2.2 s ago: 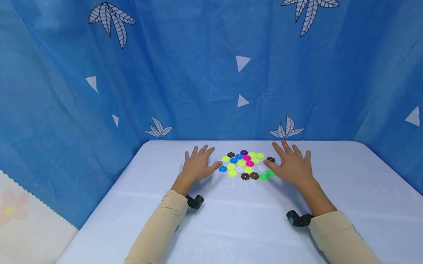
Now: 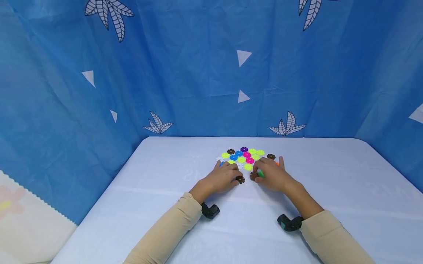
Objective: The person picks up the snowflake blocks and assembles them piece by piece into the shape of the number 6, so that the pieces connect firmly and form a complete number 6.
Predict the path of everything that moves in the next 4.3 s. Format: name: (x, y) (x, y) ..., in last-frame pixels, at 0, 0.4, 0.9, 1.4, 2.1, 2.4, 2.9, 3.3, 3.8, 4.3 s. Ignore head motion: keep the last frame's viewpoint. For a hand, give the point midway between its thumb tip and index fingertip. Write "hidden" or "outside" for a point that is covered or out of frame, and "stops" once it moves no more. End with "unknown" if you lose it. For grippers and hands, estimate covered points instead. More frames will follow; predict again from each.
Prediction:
brown snowflake block: (254, 176) (253, 177) (248, 174) (246, 174) stops
right hand: (255, 179) (254, 178) (251, 178) (249, 177) (247, 179) (245, 180) (245, 180) (244, 181) (254, 176) (265, 176)

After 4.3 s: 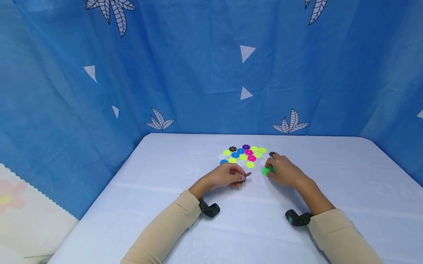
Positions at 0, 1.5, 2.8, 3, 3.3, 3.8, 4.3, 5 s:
green snowflake block: (265, 172) (254, 176) (252, 177) (251, 177) (250, 176) stops
green snowflake block: (272, 169) (272, 169) (272, 169) (272, 169) (272, 169) (273, 169) (274, 170) (255, 172)
right hand: (267, 174) (256, 175) (253, 175) (253, 174) (270, 165) (273, 172) (274, 173) (259, 174)

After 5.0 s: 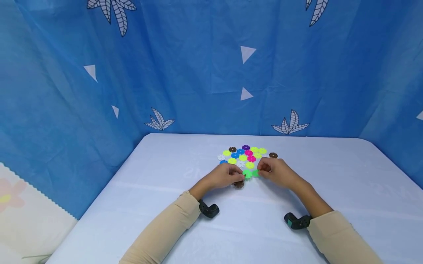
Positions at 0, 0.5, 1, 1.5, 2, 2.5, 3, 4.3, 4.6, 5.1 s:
orange snowflake block: (278, 164) (278, 164) (278, 164) (278, 164) (277, 167) (268, 174) (262, 176) (258, 175) stops
right hand: (259, 175) (256, 176) (255, 177) (269, 169) (280, 169) (271, 173) (264, 175) (261, 173) (262, 172) (269, 172)

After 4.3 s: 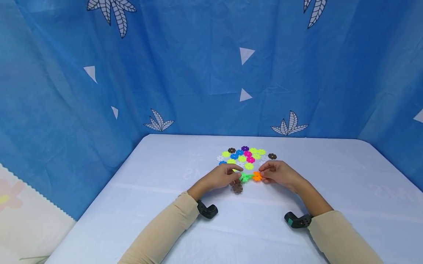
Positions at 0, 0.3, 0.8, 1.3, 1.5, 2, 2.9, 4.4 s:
white snowflake block: hidden hidden (266, 170) (268, 173) (263, 176) (258, 176) stops
right hand: (260, 174) (261, 172) (268, 173) (270, 174) (267, 177) (262, 177) (259, 176) (258, 176)

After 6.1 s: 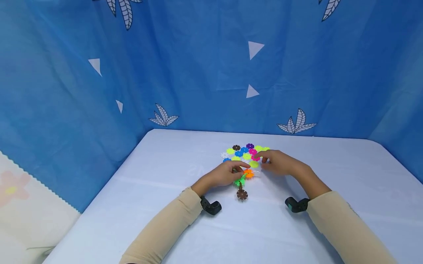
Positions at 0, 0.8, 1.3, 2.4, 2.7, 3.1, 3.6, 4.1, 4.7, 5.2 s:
yellow snowflake block: (254, 164) (259, 168) (263, 171) (260, 172) (259, 173) (258, 173) (258, 174) (258, 173) stops
right hand: (258, 165) (263, 168) (265, 170) (262, 172) (260, 173) (260, 174) (260, 174) (264, 168) (271, 157) (271, 163)

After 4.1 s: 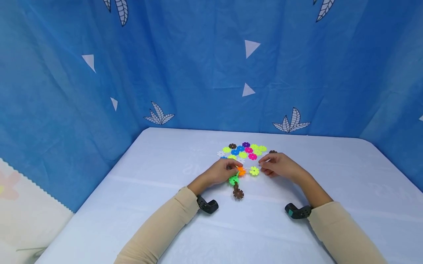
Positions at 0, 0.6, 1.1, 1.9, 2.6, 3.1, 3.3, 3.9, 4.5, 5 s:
brown snowflake block: (239, 194) (239, 194) (240, 193) (244, 190) (246, 191) (247, 191) (249, 191) (254, 195) stops
brown snowflake block: (236, 187) (236, 187) (238, 186) (240, 185) (241, 185) (242, 186) (244, 187) (246, 191) stops
green snowflake block: (233, 180) (234, 180) (234, 179) (234, 179) (235, 181) (235, 181) (237, 183) (239, 188) stops
yellow snowflake block: (254, 171) (254, 171) (254, 168) (250, 165) (247, 165) (246, 165) (248, 165) (245, 167) stops
white snowflake block: hidden (265, 155) (264, 161) (259, 166) (254, 164) (253, 164) (253, 164) (252, 167) stops
right hand: (260, 166) (267, 155) (267, 161) (262, 169) (258, 170) (258, 170) (258, 170) (258, 167) (277, 154) (277, 161)

